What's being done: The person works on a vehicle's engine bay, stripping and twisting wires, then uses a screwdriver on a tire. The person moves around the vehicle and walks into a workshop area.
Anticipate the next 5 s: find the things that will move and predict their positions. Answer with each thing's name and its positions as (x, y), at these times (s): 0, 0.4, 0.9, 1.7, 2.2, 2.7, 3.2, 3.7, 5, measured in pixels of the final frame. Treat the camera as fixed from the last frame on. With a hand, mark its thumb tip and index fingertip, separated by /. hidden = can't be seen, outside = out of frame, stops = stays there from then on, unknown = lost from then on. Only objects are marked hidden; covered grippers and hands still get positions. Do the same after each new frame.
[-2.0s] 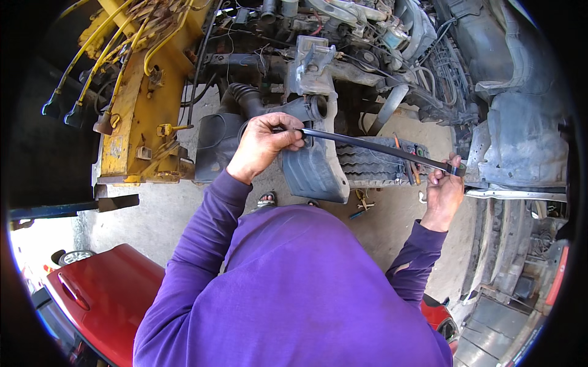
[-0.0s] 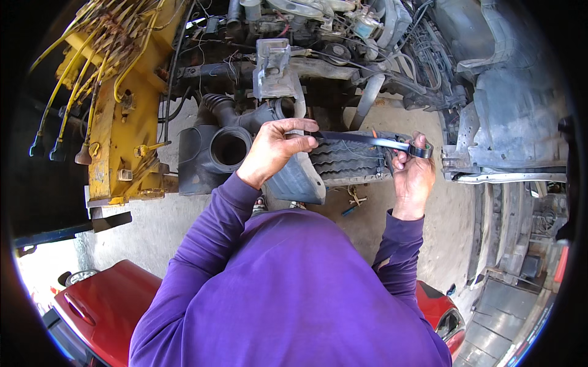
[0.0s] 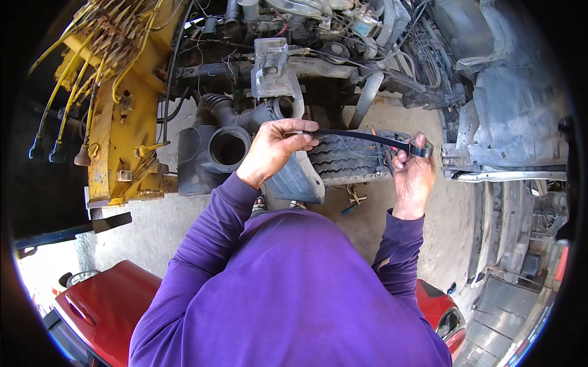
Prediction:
black electrical tape roll: (420, 151) (426, 157) (417, 158) (399, 153) (387, 151) (377, 147) (373, 145) (366, 146) (452, 161)
small wound piece of black tape: (315, 133) (331, 135) (329, 137) (326, 144) (332, 144) (334, 141) (337, 142) (344, 144) (278, 126)
left hand: (311, 137)/(314, 130) (332, 139)/(332, 132) (327, 139)/(328, 132) (326, 147)/(331, 138) (331, 149)/(336, 139) (334, 147)/(338, 136) (338, 144)/(340, 134) (339, 146)/(343, 137) (274, 130)/(278, 120)
right hand: (426, 135)/(414, 134) (432, 141)/(421, 141) (423, 141)/(412, 142) (404, 137)/(394, 136) (392, 133)/(383, 137) (382, 131)/(370, 130) (376, 131)/(369, 135) (367, 130)/(360, 132) (456, 151)/(446, 148)

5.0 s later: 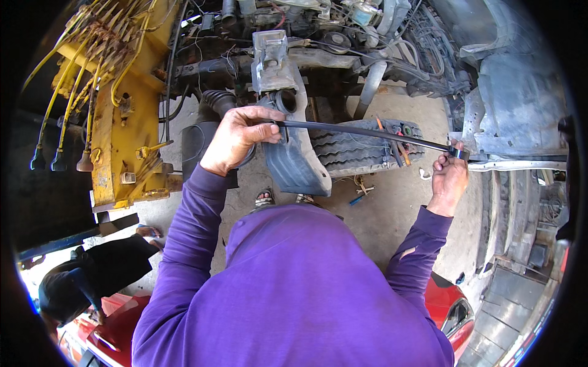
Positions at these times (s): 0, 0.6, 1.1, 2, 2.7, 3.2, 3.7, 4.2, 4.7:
black electrical tape roll: (459, 154) (447, 153) (441, 148) (414, 113) (394, 125) (381, 115) (366, 108) (358, 106) (342, 104)
small wound piece of black tape: (280, 124) (290, 123) (305, 121) (289, 96) (300, 98) (300, 97) (307, 94) (308, 100) (318, 102)
left hand: (276, 128)/(280, 118) (286, 129)/(292, 120) (300, 124)/(304, 116) (284, 100)/(292, 90) (294, 98)/(300, 93) (296, 99)/(301, 91) (301, 97)/(309, 90) (305, 103)/(311, 95) (310, 105)/(318, 96)
right hand: (462, 144)/(453, 140) (450, 141)/(440, 137) (444, 134)/(433, 132) (415, 100)/(405, 103) (404, 114)/(395, 118) (391, 105)/(382, 110) (377, 97)/(370, 103) (370, 95)/(363, 102) (352, 93)/(347, 101)

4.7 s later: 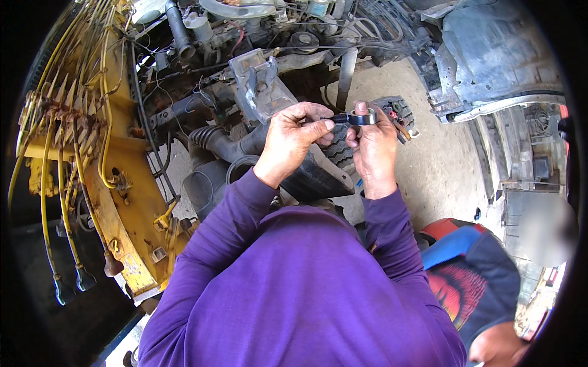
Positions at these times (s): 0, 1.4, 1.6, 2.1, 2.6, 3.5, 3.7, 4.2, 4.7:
black electrical tape roll: (363, 119) (354, 155) (380, 138) (348, 113) (300, 80) hidden hidden hidden hidden
small wound piece of black tape: (333, 119) hidden hidden (274, 133) (196, 89) (207, 81) (204, 81) hidden hidden
left hand: (327, 125)/(330, 113) (333, 166)/(327, 160) (280, 136)/(274, 136) (262, 134)/(263, 129) (188, 93)/(193, 85) (206, 86)/(202, 86) (201, 85)/(197, 87) (203, 84)/(201, 91) (204, 81)/(202, 87)
right hand: (362, 102)/(356, 110) (342, 175)/(336, 158) (371, 155)/(365, 146) (345, 121)/(343, 105) (199, 91)/(200, 86) (210, 84)/(214, 82) (209, 84)/(213, 82) stops

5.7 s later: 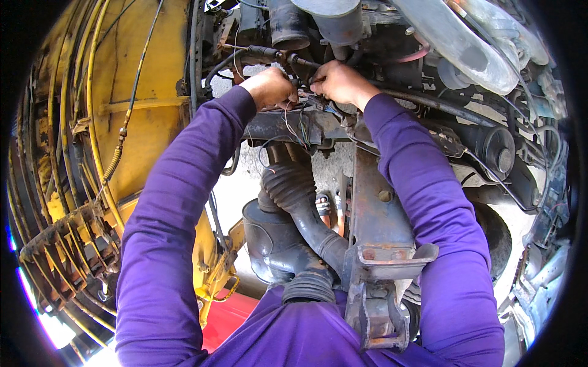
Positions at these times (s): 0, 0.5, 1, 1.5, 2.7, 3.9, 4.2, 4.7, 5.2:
left hand: (294, 100)/(292, 98) (293, 92)/(298, 86) (283, 93)/(294, 92) (291, 92)/(297, 88) (302, 97)/(301, 95) (294, 90)/(292, 97) (295, 86)/(297, 91) (308, 88)/(310, 90) (295, 88)/(299, 90)
right hand: (308, 89)/(316, 86) (305, 92)/(304, 89) (309, 95)/(306, 91) (305, 94)/(307, 84) (304, 91)/(307, 87) (305, 95)/(309, 85) (315, 92)/(314, 83) (309, 88)/(310, 80) (316, 93)/(312, 86)

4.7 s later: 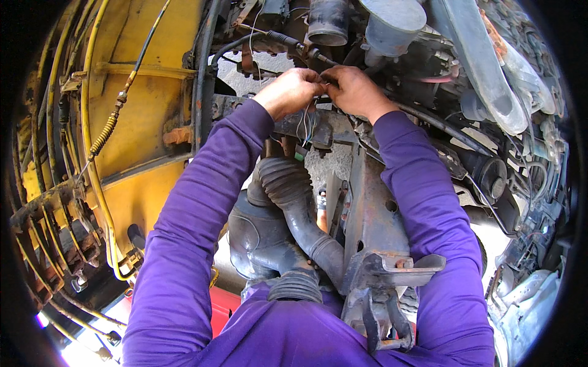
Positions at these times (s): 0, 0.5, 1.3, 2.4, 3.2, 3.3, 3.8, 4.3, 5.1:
wire bundle with green connector: (311, 108) (307, 104) (304, 107) (305, 107) (308, 107) (307, 106) (310, 108) (315, 107) (323, 109)
left hand: (325, 86)/(323, 88) (310, 83)/(311, 86) (302, 89)/(303, 87) (314, 80)/(318, 81) (311, 101)/(313, 101) (313, 100)/(312, 99) (317, 95)/(321, 89) (323, 100)/(320, 95) (324, 79)/(318, 96)

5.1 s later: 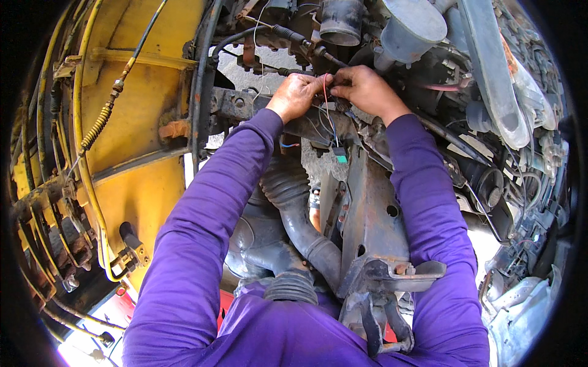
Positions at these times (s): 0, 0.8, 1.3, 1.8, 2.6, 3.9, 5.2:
left hand: (331, 79)/(323, 95) (327, 76)/(320, 95) (338, 84)/(326, 96) (329, 74)/(325, 93) (321, 83)/(328, 81) (328, 79)/(326, 89) (322, 89)/(338, 75)
right hand: (336, 89)/(334, 83) (336, 97)/(343, 90) (326, 88)/(333, 79) (336, 94)/(345, 88) (334, 89)/(341, 81) (340, 98)/(343, 93) (334, 86)/(338, 78)

